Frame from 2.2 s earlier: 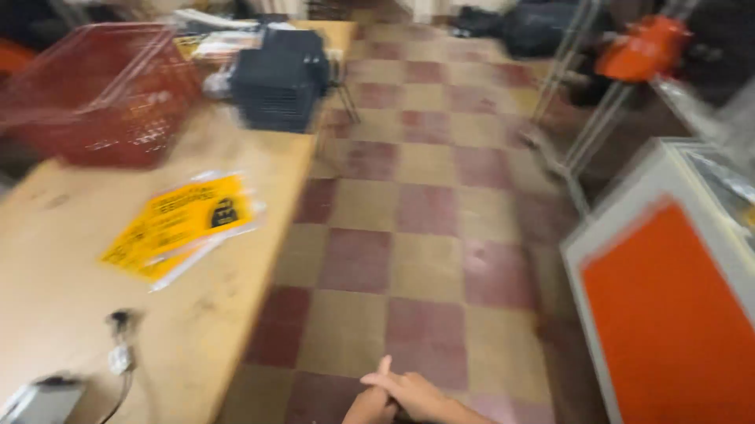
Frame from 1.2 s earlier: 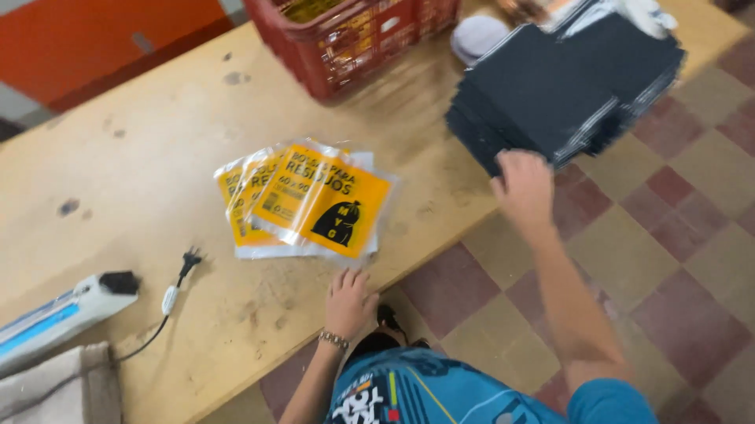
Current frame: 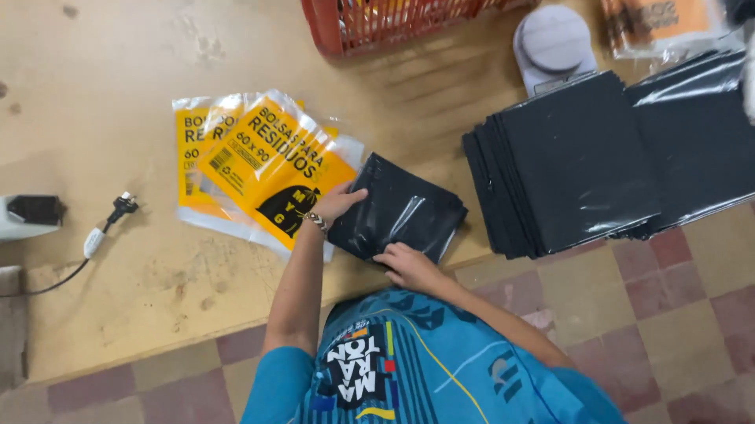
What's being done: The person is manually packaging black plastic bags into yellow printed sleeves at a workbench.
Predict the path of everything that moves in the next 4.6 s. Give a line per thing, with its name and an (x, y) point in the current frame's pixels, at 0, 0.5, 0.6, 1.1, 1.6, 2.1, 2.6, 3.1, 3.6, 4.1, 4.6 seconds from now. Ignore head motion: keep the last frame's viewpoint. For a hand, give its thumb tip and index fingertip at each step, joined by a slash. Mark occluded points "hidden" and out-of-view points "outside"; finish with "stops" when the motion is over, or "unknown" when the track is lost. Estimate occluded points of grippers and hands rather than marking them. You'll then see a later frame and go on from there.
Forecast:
yellow printed sleeve: (271, 168) (271, 168) (279, 172) (277, 173) (270, 171) (262, 170) (301, 219) (263, 235) (267, 261) (87, 304) (133, 283)
yellow printed sleeve: hidden hidden hidden hidden hidden hidden (246, 167) (246, 167) (272, 193) (287, 194) (279, 187)
folded black bag bundle: (398, 214) (398, 233) (396, 219) (397, 240) (363, 244) (324, 254) (324, 254) (256, 260) (241, 290) hidden hidden
left hand: (374, 183)/(369, 182) (354, 210)/(348, 200) (332, 217)/(327, 207) (318, 206)/(316, 213) (325, 209)/(313, 195) (284, 235)/(271, 221) (298, 305)/(296, 293) (315, 287)/(286, 261) (228, 308)/(220, 292) (22, 361)/(18, 355) (285, 250)/(281, 232)
right hand: (388, 268)/(377, 256) (413, 206)/(414, 197) (420, 202)/(423, 197) (426, 228)/(428, 230) (386, 233)/(383, 231) (349, 177)/(357, 176) (372, 248)/(380, 250) (301, 258)/(302, 266) (307, 193)/(299, 164) (315, 202)/(310, 179) (510, 198)/(521, 175)

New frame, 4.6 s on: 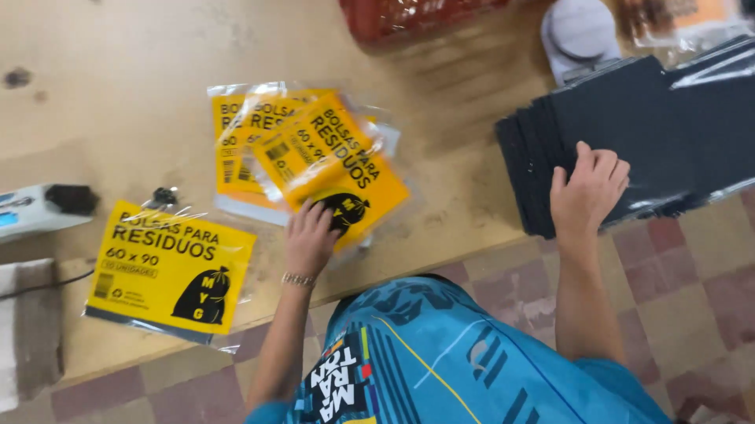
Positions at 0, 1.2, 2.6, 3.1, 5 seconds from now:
yellow printed sleeve: (330, 168) (311, 157) (308, 149) (310, 145) (276, 227)
folded black bag bundle: (613, 139) (420, 221) (442, 209) (421, 214) (341, 278)
left hand: (332, 232)/(329, 214) (398, 194)/(395, 183) (363, 187)/(355, 188) (356, 180)/(353, 182) unknown
right hand: (561, 172)/(576, 148) (439, 208)/(443, 171) (476, 203)/(474, 203) (442, 203)/(443, 205) (342, 217)/(355, 224)

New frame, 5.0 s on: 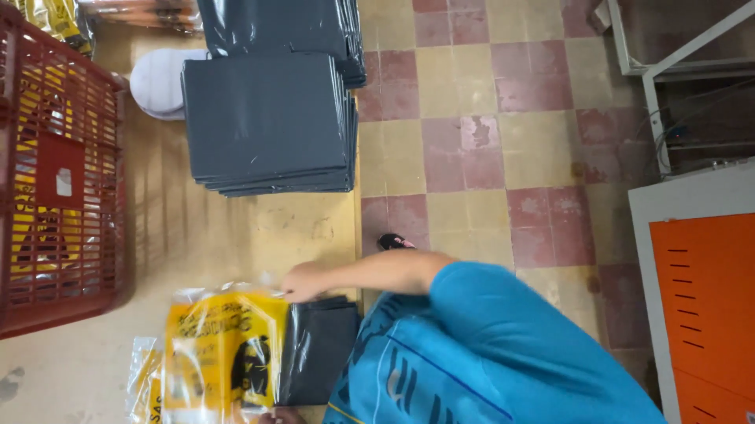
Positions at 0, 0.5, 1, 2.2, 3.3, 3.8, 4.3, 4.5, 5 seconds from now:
yellow printed sleeve: (224, 351) (275, 341) (279, 295) outside outside stops
yellow printed sleeve: hidden (200, 306) (200, 306) (200, 306) (234, 200) (242, 199) (245, 202) (244, 199) (244, 190)
folded black bag bundle: (316, 351) (295, 361) (300, 275) hidden hidden hidden hidden hidden hidden
folded black bag bundle: hidden hidden hidden hidden (354, 214) (371, 215) (384, 214) (385, 209) (371, 220)
right hand: (283, 298)/(300, 296) (309, 320)/(318, 319) (251, 381)/(258, 386) (427, 125)/(428, 107) (379, 204)/(385, 175) (398, 208)/(404, 189) (410, 213)/(408, 199) (418, 209)/(409, 193) (401, 222)/(396, 202)

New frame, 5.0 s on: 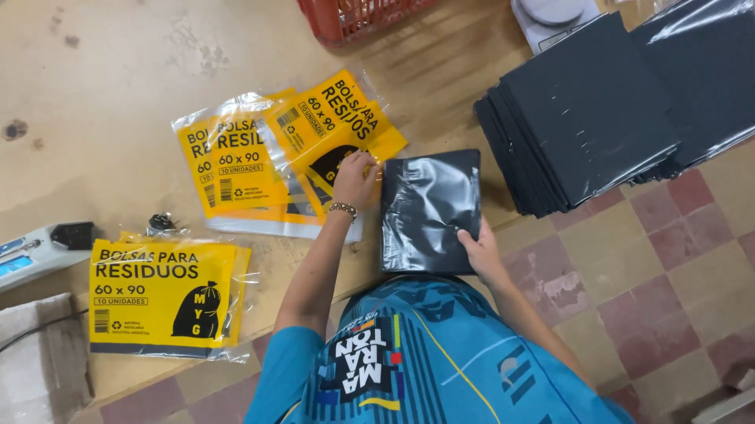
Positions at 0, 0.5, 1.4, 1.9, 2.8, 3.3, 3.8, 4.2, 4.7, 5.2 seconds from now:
yellow printed sleeve: (336, 135) (332, 134) (333, 138) (351, 192) (36, 341) (132, 295) (153, 290) stops
yellow printed sleeve: hidden hidden hidden (329, 152) (329, 152) (329, 152) (329, 152) (308, 141) (316, 136) (319, 135)
folded black bag bundle: (431, 212) (386, 222) (386, 222) (362, 209) (87, 330) hidden hidden hidden hidden hidden
folded black bag bundle: hidden hidden hidden hidden hidden hidden (569, 107) (554, 118) (424, 204) (424, 211)
left hand: (377, 167)/(375, 164) (362, 178)/(363, 173) (325, 221)/(315, 214) (368, 270)/(341, 246) (29, 357)/(29, 363) (187, 275)/(172, 277) (304, 221)/(290, 203) (349, 180)/(325, 155) (355, 190)/(346, 174) (354, 177)/(347, 172)
right hand: (460, 230)/(465, 208) (408, 176)/(417, 170) (410, 158)/(412, 171) (414, 221)/(415, 234) (412, 189)/(403, 180) (524, 165)/(541, 144) (530, 156)/(540, 145) (508, 165)/(508, 168) (433, 206)/(440, 187) (451, 210)/(457, 197)

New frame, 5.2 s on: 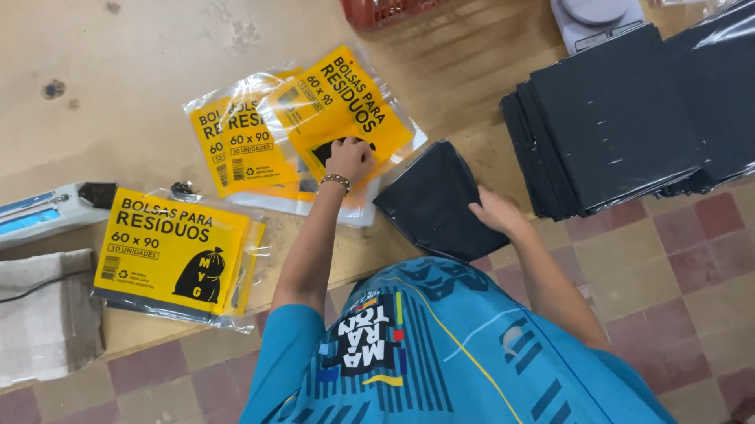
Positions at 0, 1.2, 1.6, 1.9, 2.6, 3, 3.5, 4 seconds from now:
yellow printed sleeve: (342, 118) (337, 121) (336, 123) (372, 198) (337, 197) (312, 246) (150, 257) (175, 247)
yellow printed sleeve: hidden hidden hidden (352, 126) (362, 139) (369, 152) (369, 156) (366, 163)
folded black bag bundle: (441, 203) (385, 215) (381, 215) (381, 215) (346, 216) (327, 253) hidden hidden
left hand: (374, 162)/(367, 157) (374, 168)/(371, 163) (324, 208)/(318, 201) (355, 279)/(353, 270) (325, 233)/(322, 211) (280, 274)/(274, 257) (165, 268)/(166, 270) (333, 209)/(321, 182)
right hand: (468, 204)/(475, 191) (408, 179)/(414, 172) (405, 158)/(409, 164) (440, 231)/(447, 237) (393, 185)/(392, 179) (382, 180)/(374, 157) (388, 194)/(379, 170) (388, 178)/(385, 169)

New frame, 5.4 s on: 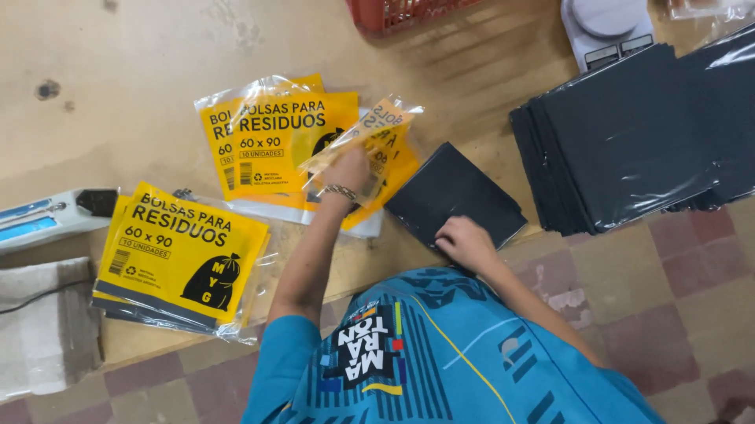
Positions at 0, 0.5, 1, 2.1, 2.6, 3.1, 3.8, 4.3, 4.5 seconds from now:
yellow printed sleeve: (366, 159) (350, 136) (349, 134) (355, 125) (348, 123) (350, 121) (347, 122) (348, 133) (368, 165)
folded black bag bundle: (455, 200) (450, 206) (464, 205) (449, 224) (439, 212) (450, 211) (398, 221) (397, 228) (397, 228)
left hand: (364, 158)/(357, 161) (387, 157)/(384, 156) (377, 185)/(373, 184) (382, 164)/(382, 169) (385, 167)/(382, 167) (382, 168)/(380, 169) (385, 172)/(380, 170) (346, 215)/(340, 211) (364, 254)/(359, 249)
right hand: (442, 238)/(441, 233) (473, 209)/(496, 193) (495, 207)/(492, 192) (479, 221)/(482, 212) (466, 208)/(469, 200) (478, 208)/(481, 200) (418, 184)/(422, 174) (422, 157)/(424, 163) (441, 195)/(445, 202)

